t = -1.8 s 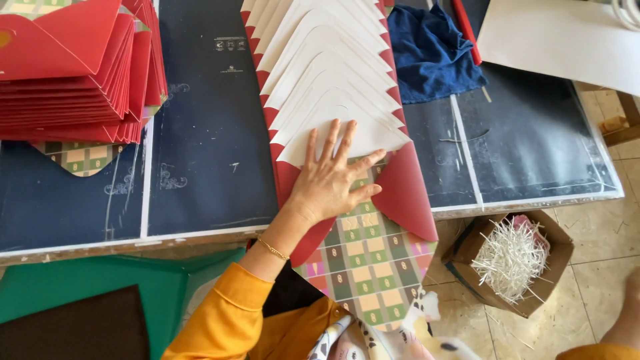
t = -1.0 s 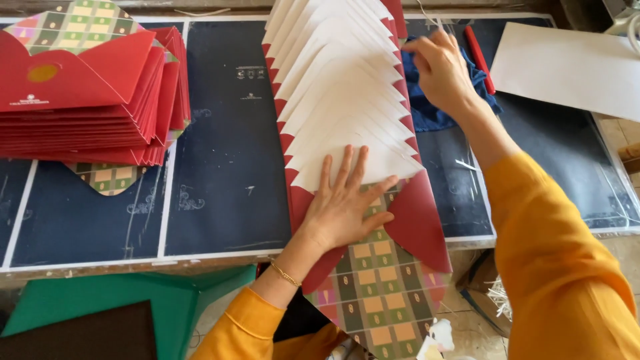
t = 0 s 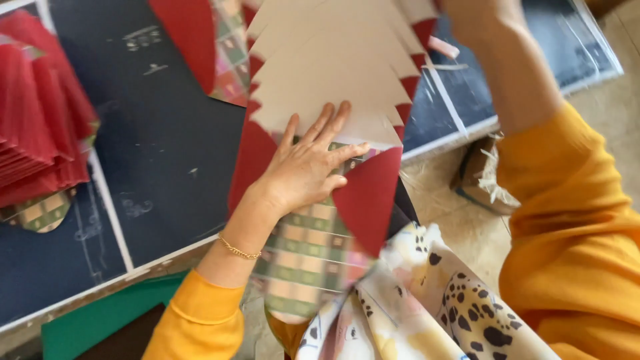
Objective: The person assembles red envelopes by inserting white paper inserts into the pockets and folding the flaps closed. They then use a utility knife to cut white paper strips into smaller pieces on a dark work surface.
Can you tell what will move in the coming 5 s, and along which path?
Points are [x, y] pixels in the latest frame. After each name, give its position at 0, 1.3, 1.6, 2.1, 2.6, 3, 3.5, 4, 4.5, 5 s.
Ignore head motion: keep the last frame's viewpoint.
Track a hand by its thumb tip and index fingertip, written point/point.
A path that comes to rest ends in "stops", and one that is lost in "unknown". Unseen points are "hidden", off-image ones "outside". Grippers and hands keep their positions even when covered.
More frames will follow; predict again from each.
fanned stack of red envelopes with white flaps and patterned lining: [325, 125] [395, 132] [397, 129] [392, 132] [400, 118] [394, 113] [389, 113] [405, 108] [408, 112] [413, 107]
left hand: [344, 183]/[365, 151] [358, 182]/[308, 112] [357, 182]/[317, 114] [337, 149]/[340, 125] [416, 136]/[391, 131] [402, 114]/[381, 121] [358, 101]/[360, 117] [414, 101]/[404, 108] [432, 109]/[412, 118] [393, 94]/[377, 112]
right hand: [500, 27]/[539, 22] [351, 134]/[346, 101] [318, 116]/[327, 68] [368, 227]/[377, 170] [469, 98]/[466, 87] [479, 59]/[476, 70] [365, 134]/[361, 79] [389, 120]/[374, 133] [482, 49]/[459, 65] [357, 136]/[359, 83]

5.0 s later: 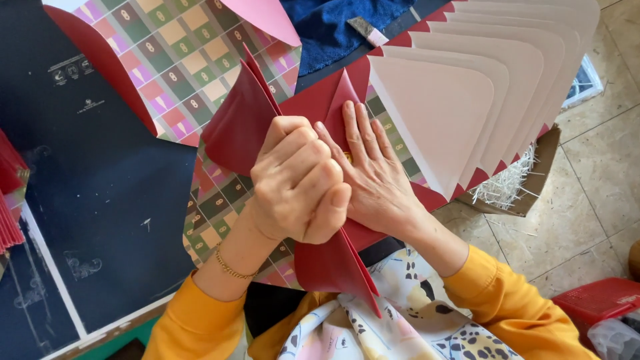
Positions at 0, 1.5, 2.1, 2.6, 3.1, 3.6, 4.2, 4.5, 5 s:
fanned stack of red envelopes with white flaps and patterned lining: [380, 150] [364, 180] [396, 140] [399, 134] [393, 139] [414, 138] [411, 127] [415, 125] [426, 128]
left hand: [342, 186]/[332, 187] [341, 212]/[312, 149] [416, 138]/[403, 142] [429, 143]/[416, 133] [366, 136]/[366, 151] [443, 125]/[425, 135] [451, 129]/[435, 124] [412, 123]/[408, 135] [426, 123]/[411, 143]
right hand: [321, 180]/[319, 124] [337, 189]/[346, 126] [420, 173]/[407, 142] [479, 87]/[454, 90] [369, 161]/[373, 92] [382, 146]/[386, 107] [494, 60]/[495, 72] [502, 53]/[479, 63] [360, 149]/[366, 93]

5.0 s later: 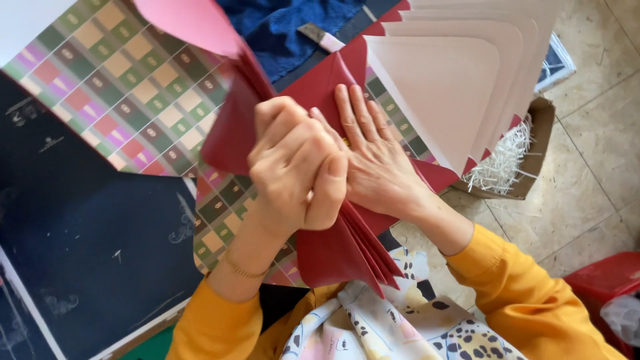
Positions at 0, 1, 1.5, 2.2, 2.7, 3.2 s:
fanned stack of red envelopes with white flaps and patterned lining: [370, 140] [399, 122] [405, 103] [419, 75] [391, 113] [345, 147]
left hand: [339, 150]/[339, 165] [371, 122]/[368, 135] [432, 83]/[417, 96] [409, 88]/[397, 104] [435, 100]/[415, 111] [358, 133]/[350, 138]
right hand: [320, 161]/[318, 105] [386, 107]/[375, 55] [391, 104]/[377, 64] [440, 64]/[412, 10] [379, 118]/[367, 73] [340, 151]/[318, 127]

